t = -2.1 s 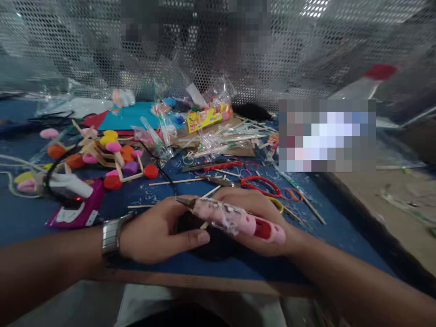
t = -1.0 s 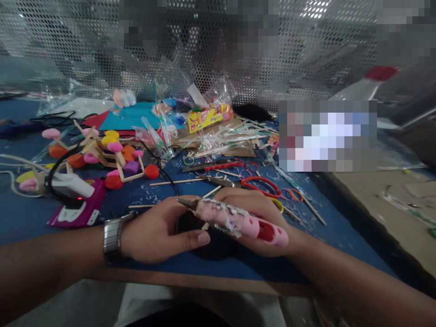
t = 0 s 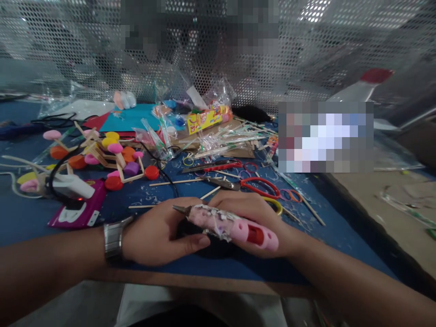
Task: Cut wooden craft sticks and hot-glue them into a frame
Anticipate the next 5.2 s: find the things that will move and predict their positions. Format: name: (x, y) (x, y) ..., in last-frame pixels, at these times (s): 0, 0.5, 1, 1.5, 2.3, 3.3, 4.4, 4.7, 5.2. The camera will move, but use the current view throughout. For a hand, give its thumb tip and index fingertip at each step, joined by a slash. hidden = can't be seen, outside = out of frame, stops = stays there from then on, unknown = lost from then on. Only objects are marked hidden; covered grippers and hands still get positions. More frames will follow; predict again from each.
pink hot glue gun: (227, 225) (225, 222) (232, 209) (235, 206) (249, 181) (248, 194) stops
wooden craft stick frame: (204, 232) (204, 230) (205, 223) (207, 218) (191, 182) (194, 189) stops
left hand: (212, 241)/(209, 229) (213, 240)/(209, 227) (217, 236)/(201, 230) (214, 232)/(202, 224) (196, 196)/(193, 168) (201, 208)/(194, 174) (202, 211)/(197, 174) stops
right hand: (228, 242)/(210, 230) (223, 236)/(210, 228) (212, 219)/(206, 216) (214, 214)/(208, 213) (238, 200)/(227, 193) (237, 217)/(214, 203) (235, 216)/(216, 204) (236, 216)/(216, 206) (231, 215)/(215, 205)

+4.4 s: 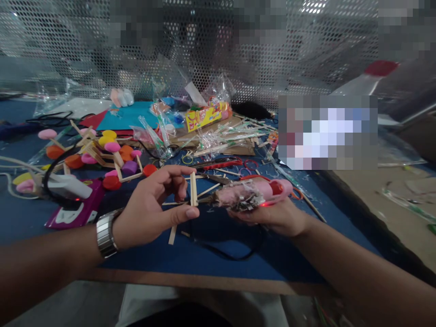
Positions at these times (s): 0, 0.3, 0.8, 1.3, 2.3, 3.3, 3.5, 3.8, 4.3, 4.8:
left hand: (201, 211)/(196, 173) (201, 211)/(195, 173) (202, 213)/(196, 175) (202, 214)/(197, 175) (201, 217)/(197, 176) (202, 219)/(198, 176) stops

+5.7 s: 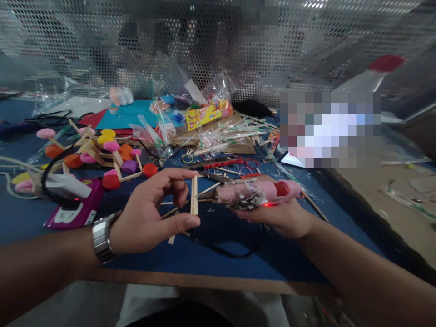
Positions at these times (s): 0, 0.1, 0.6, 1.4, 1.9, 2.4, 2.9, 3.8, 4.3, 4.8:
pink hot glue gun: (251, 193) (251, 194) (251, 196) (250, 193) (251, 193) (252, 191) (253, 188) (254, 183) stops
right hand: (233, 213)/(216, 201) (233, 213)/(216, 201) (232, 215)/(215, 201) (232, 211)/(217, 197) (232, 213)/(218, 199) (232, 210)/(218, 195) (231, 205)/(216, 193) (231, 200)/(215, 185) (230, 199)/(216, 183) (232, 200)/(218, 189)

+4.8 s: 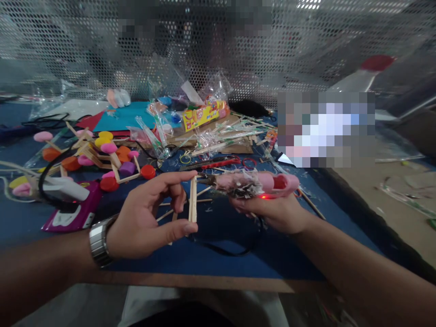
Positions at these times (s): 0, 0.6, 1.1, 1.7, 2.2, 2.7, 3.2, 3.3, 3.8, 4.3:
pink hot glue gun: (250, 183) (250, 185) (250, 192) (249, 197) (249, 191) (249, 186) (250, 196) (250, 199) stops
right hand: (229, 200)/(215, 190) (229, 203)/(213, 187) (231, 210)/(211, 197) (229, 215)/(208, 206) (230, 209)/(211, 193) (228, 203)/(213, 189) (232, 212)/(213, 203) (231, 215)/(210, 206) stops

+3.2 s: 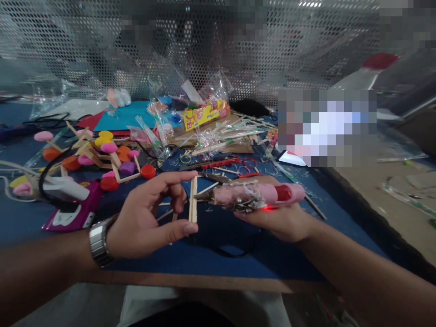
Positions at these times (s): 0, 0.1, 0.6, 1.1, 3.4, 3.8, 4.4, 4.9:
wooden craft stick frame: (193, 200) (193, 200) (195, 205) (197, 205) (198, 208) (198, 208) (197, 206) (195, 202)
left hand: (197, 225)/(200, 175) (197, 225)/(200, 175) (198, 233)/(201, 178) (199, 233)/(202, 179) (202, 236)/(209, 183) (203, 238)/(207, 184) (199, 231)/(201, 180) (200, 227)/(197, 179)
right hand: (232, 212)/(213, 203) (231, 215)/(210, 206) (230, 214)/(209, 206) (228, 215)/(207, 205) (223, 214)/(222, 217) (222, 215)/(215, 211) (226, 208)/(208, 197) (227, 206)/(211, 192)

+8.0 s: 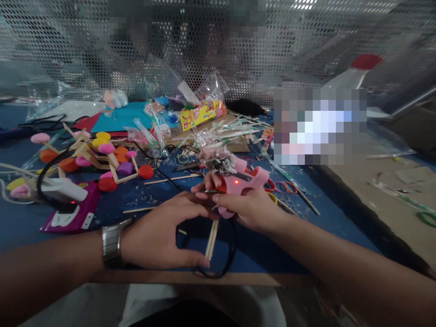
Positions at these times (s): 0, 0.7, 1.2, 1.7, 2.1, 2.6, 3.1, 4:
pink hot glue gun: (234, 176) (251, 172) (238, 194) (233, 200) (234, 208) (234, 222) (231, 231) (230, 221)
wooden craft stick frame: (212, 240) (191, 191) (186, 186) (186, 187) (183, 185) (184, 188) stops
left hand: (213, 271)/(222, 220) (196, 211)/(196, 173) (192, 207)/(191, 168) (190, 209)/(191, 169) (186, 202)/(191, 168) (188, 205)/(195, 174) (188, 204)/(195, 179) (187, 214)/(191, 178)
right hand: (208, 199)/(216, 188) (238, 190)/(227, 178) (227, 220)/(205, 202) (217, 222)/(193, 210) (210, 225)/(192, 214) (203, 238)/(206, 228) (206, 231)/(201, 226) (207, 222)/(209, 220)

